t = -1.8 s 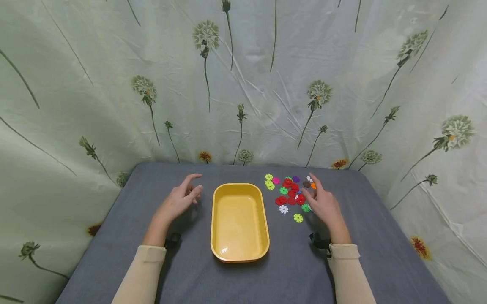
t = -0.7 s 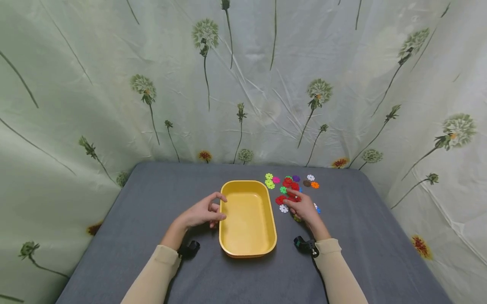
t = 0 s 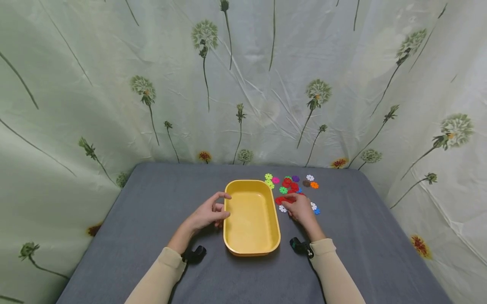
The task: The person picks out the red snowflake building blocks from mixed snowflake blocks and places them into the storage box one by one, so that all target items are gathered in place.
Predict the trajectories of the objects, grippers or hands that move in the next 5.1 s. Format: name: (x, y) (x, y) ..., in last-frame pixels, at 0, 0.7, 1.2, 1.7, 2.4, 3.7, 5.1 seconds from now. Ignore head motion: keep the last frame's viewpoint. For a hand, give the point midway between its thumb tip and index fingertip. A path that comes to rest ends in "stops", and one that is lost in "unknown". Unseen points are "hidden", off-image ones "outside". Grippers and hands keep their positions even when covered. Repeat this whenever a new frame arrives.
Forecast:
red snowflake block: (283, 199) (284, 201) (285, 191) (261, 183) (239, 196) (240, 201) (241, 201)
right hand: (281, 201) (286, 201) (286, 191) (262, 182) (239, 196) (238, 198) (280, 193)

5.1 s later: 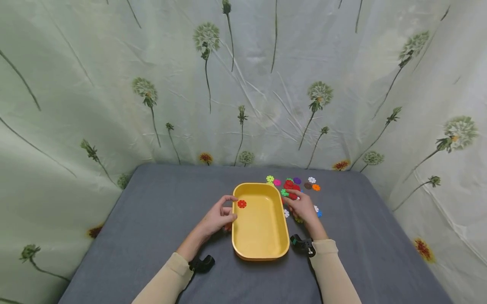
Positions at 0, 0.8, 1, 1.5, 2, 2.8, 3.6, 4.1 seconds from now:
red snowflake block: hidden hidden (286, 200) (289, 195) (275, 181) (249, 198) (252, 204) (252, 204)
right hand: (282, 195) (280, 201) (282, 203) (289, 194) (275, 179) (248, 196) (254, 204) (247, 200)

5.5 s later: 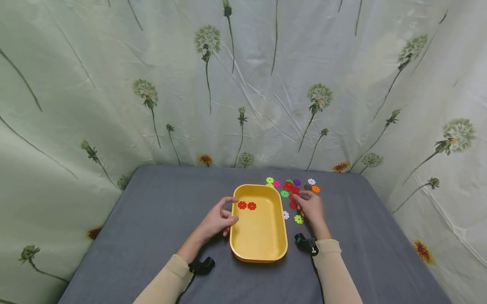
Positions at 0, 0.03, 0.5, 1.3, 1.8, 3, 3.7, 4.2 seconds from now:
red snowflake block: (293, 197) (293, 197) (292, 197) (293, 197) (287, 186) (240, 204) (242, 213) (242, 215)
right hand: (294, 195) (293, 196) (292, 198) (295, 197) (288, 186) (239, 203) (242, 214) (242, 214)

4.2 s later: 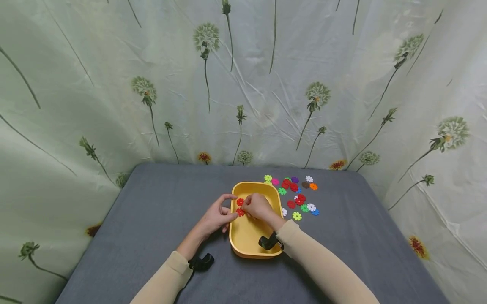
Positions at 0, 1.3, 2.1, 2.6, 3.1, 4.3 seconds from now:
red snowflake block: (291, 204) (291, 204) (291, 204) (292, 203) (293, 204) (270, 188)
right hand: (241, 211) (269, 179) (292, 195) (289, 205) (292, 204) (269, 187)

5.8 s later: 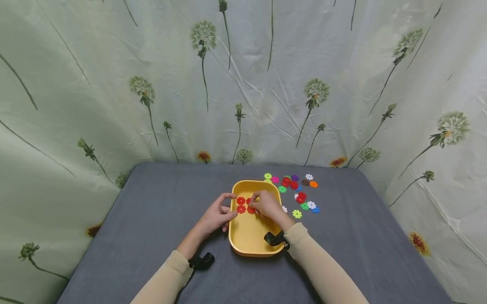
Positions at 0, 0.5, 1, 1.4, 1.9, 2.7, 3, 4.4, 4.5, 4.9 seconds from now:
red snowflake block: (302, 196) (302, 196) (302, 196) (302, 196) (302, 196) (303, 195) (304, 195) (286, 183) (282, 184) (259, 187)
right hand: (248, 208) (248, 208) (247, 195) (265, 183) (295, 184) (299, 196) (299, 197) (283, 187) (277, 188) (254, 189)

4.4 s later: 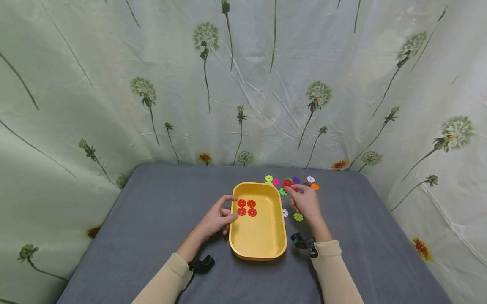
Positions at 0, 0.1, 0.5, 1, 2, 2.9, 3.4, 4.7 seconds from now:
red snowflake block: (288, 186) (284, 187) (260, 189) (241, 203) (241, 218) stops
right hand: (284, 190) (279, 190) (255, 192) (238, 208) (237, 219) (239, 211) (257, 195) (304, 206)

